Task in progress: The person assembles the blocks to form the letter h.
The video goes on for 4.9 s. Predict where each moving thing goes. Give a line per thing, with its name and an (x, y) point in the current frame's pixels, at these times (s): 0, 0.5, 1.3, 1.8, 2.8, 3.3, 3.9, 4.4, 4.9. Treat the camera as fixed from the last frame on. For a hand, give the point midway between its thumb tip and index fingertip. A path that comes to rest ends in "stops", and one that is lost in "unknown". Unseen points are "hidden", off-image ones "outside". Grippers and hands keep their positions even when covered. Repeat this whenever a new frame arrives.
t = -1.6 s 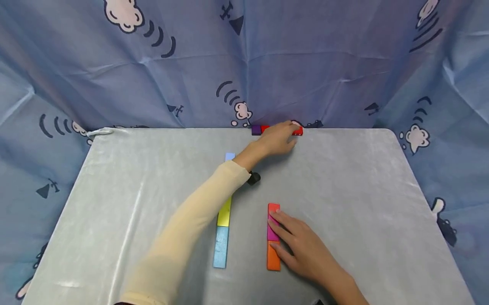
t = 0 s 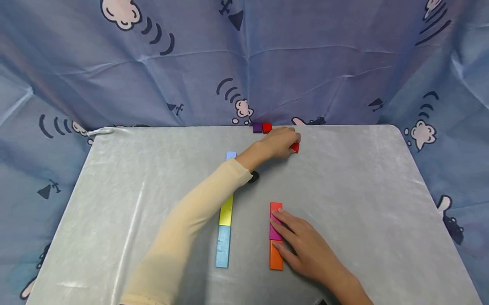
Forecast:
red rectangular block: (295, 147) (287, 158) (253, 178) (250, 185) (248, 190) stops
left hand: (302, 149) (298, 159) (265, 177) (263, 184) (261, 188) stops

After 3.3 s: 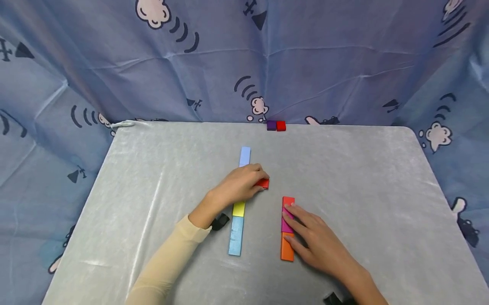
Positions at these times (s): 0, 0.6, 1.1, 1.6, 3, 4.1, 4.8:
left hand: (274, 183) (274, 184) (273, 184) (273, 184) (274, 183) (274, 180) (279, 161)

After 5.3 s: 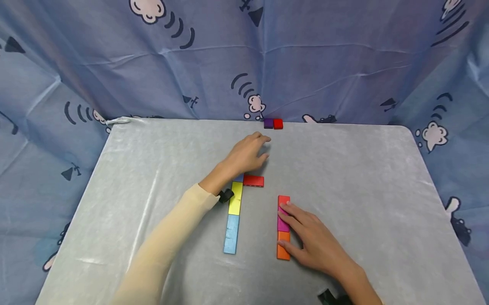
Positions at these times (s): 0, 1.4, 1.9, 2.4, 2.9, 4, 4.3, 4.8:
purple square block: (268, 124) hidden hidden (267, 138) (269, 146) (271, 177) (271, 180) (271, 182)
left hand: (277, 147) (279, 131) (280, 136) (277, 141) (281, 147) (284, 179) (284, 181) (284, 183)

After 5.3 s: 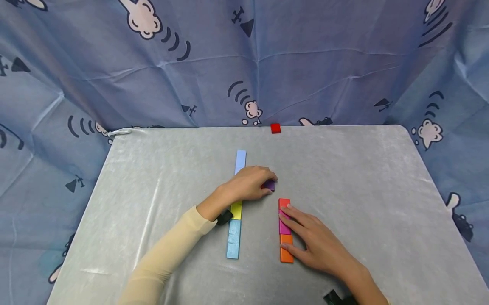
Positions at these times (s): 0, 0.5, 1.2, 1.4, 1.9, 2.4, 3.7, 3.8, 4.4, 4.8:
left hand: (283, 186) (282, 187) (281, 186) (279, 186) (280, 182) (284, 169) (284, 147) (284, 143) (284, 136) (285, 136)

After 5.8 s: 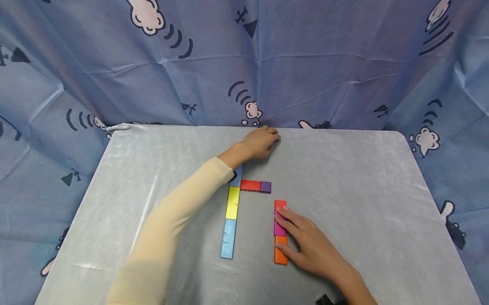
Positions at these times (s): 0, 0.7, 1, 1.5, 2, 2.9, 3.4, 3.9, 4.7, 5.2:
red square block: (272, 136) (267, 145) (267, 146) (265, 148) (264, 152) (277, 169) (281, 180) (283, 186) (281, 189) (281, 191)
left hand: (283, 143) (274, 146) (274, 148) (272, 151) (274, 154) (290, 172) (294, 183) (295, 189) (292, 191) (288, 191)

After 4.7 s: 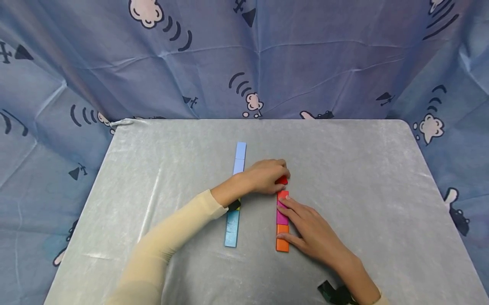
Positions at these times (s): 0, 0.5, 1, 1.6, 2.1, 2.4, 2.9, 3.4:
left hand: (294, 182) (290, 182) (289, 183) (288, 183) (285, 177) (262, 171) (238, 169) unknown

